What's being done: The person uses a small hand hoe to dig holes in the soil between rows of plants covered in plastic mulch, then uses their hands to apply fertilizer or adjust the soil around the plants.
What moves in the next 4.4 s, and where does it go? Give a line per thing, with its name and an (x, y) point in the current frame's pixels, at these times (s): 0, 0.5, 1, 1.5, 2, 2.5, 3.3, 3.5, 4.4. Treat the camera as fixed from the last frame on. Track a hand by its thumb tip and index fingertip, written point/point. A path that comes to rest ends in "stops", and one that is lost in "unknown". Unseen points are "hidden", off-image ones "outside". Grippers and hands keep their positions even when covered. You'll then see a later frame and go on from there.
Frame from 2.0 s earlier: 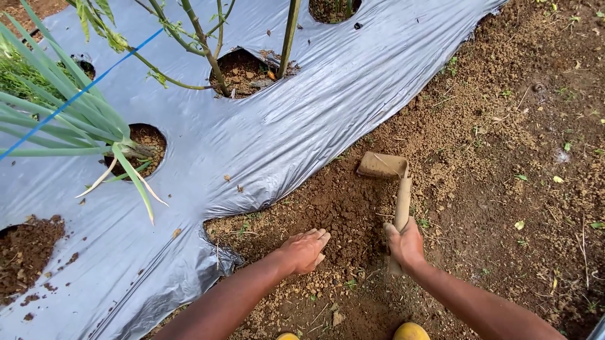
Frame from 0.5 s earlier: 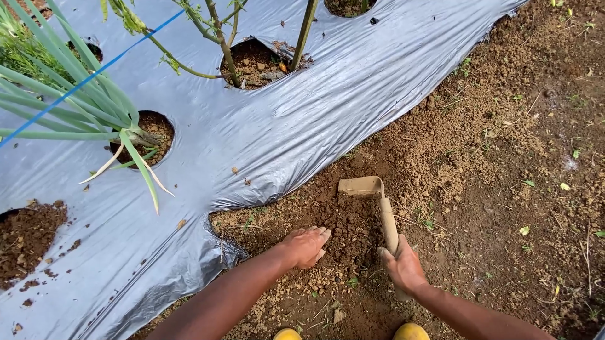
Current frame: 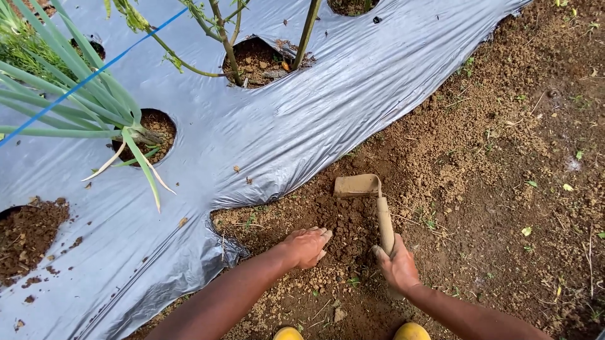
small hand hoe with wooden handle: (383, 204) (373, 201) (360, 210) (339, 213) (333, 219) (335, 215) (316, 236) (316, 237) (405, 177)
left hand: (320, 252)/(330, 232) (317, 253)/(330, 233) (307, 255)/(325, 235) (290, 216)/(304, 201) (288, 221)/(303, 218) (289, 225)/(297, 210) (274, 245)/(282, 232) (276, 243)/(286, 237) (328, 235)/(340, 215)
right hand: (379, 252)/(381, 241) (373, 250)/(381, 229) (384, 254)/(380, 231) (362, 253)/(363, 237) (360, 261)/(360, 241) (355, 254)/(354, 246) (346, 271)/(342, 258) (355, 270)/(350, 260) (404, 224)/(406, 214)

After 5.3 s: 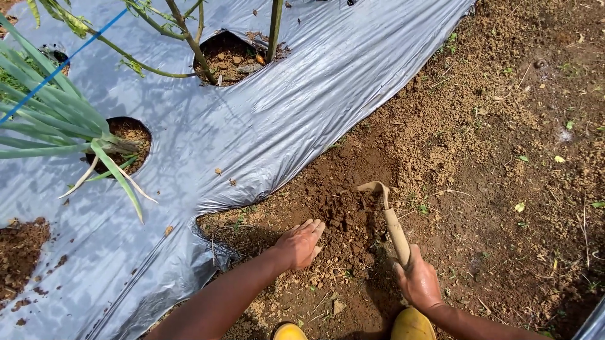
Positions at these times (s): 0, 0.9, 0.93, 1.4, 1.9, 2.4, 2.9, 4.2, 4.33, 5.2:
small hand hoe with wooden handle: (390, 216) (434, 180) stops
thin dry twig: (335, 193) (335, 193) (335, 193) (335, 193) (335, 193) (397, 289) (399, 273) hidden hidden hidden
left hand: (314, 250)/(322, 224) (306, 245)/(313, 224) (306, 246)/(313, 225) (309, 255)/(312, 234) (310, 257)/(314, 234) (305, 255)/(314, 230) (308, 242)/(319, 221) (229, 93)/(214, 71) (230, 92)/(212, 68) (221, 94)/(216, 85)
right hand: (398, 265)/(403, 255) (379, 228)/(384, 202) (372, 235)/(379, 204) (358, 241)/(379, 205) (355, 212)/(362, 202) (391, 270)/(395, 266) (324, 226)/(325, 182) (328, 240)/(319, 216) (322, 236)/(318, 216) (201, 41)/(212, 36)

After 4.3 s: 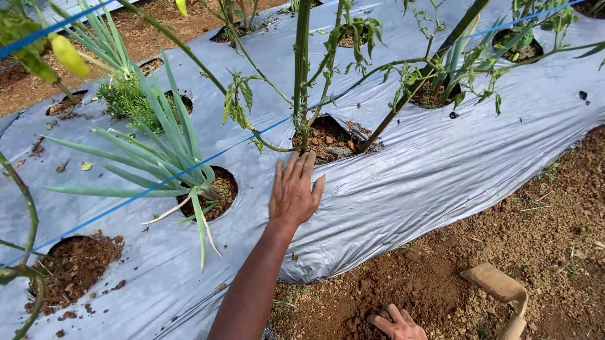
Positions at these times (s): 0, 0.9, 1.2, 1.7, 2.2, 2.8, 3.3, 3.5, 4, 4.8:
left hand: (323, 177)/(313, 151) (316, 178)/(313, 168) (313, 177)/(313, 167) (311, 178)/(303, 159) (315, 184)/(314, 166) (371, 282)/(376, 264) outside/(365, 306) outside/(363, 311) outside/(355, 299) outside/(362, 298)
right hand: outside/(364, 314) (317, 133)/(324, 127) (317, 146)/(317, 129) (305, 167)/(318, 140) (366, 242)/(364, 211) outside outside/(375, 326) outside/(403, 305) outside/(405, 294) outside/(365, 308)

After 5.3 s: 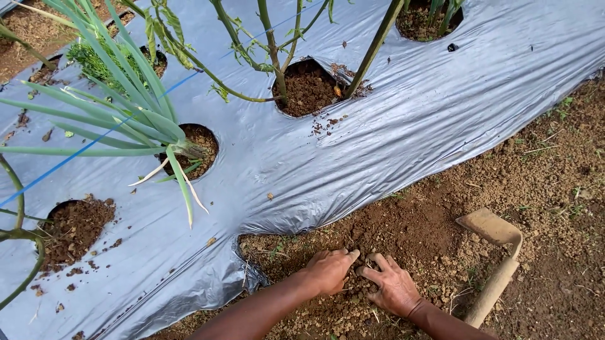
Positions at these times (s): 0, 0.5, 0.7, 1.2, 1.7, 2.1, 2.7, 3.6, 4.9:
left hand: (328, 273)/(358, 247) (314, 149)/(319, 134) (303, 124)/(301, 109) (302, 121)/(299, 112) (298, 123)/(296, 118) (295, 125)/(295, 113) (298, 132)/(299, 120) (331, 292)/(334, 261) (342, 286)/(341, 268)
right hand: (366, 289)/(359, 270) (370, 277)/(362, 264) (361, 239)/(353, 224) (297, 65)/(300, 57) (289, 103)/(292, 85) (288, 87)/(302, 65) (318, 154)/(309, 124) (370, 338)/(351, 323) (344, 278)/(349, 234)

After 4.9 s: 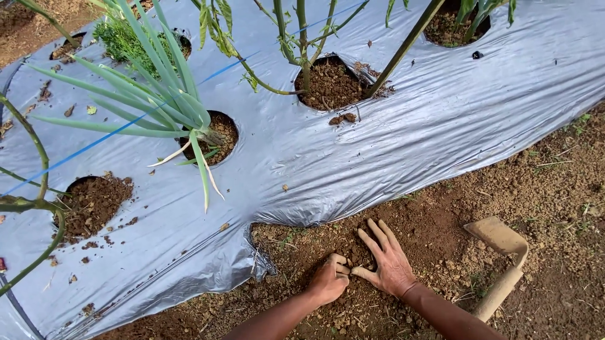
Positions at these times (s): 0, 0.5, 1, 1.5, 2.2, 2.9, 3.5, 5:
left hand: (348, 281)/(348, 264) (342, 289)/(341, 265) (336, 284)/(343, 277) (300, 220)/(305, 212) (215, 171)/(203, 159) (215, 170)/(208, 163) (209, 172)/(198, 162) (216, 171)/(206, 161)
right hand: (352, 273)/(361, 231) (349, 282)/(351, 252) (359, 287)/(358, 271) (364, 290)/(364, 272) (259, 161)/(261, 149) (210, 121)/(205, 107) (217, 163)/(213, 152) (228, 145)/(222, 143)

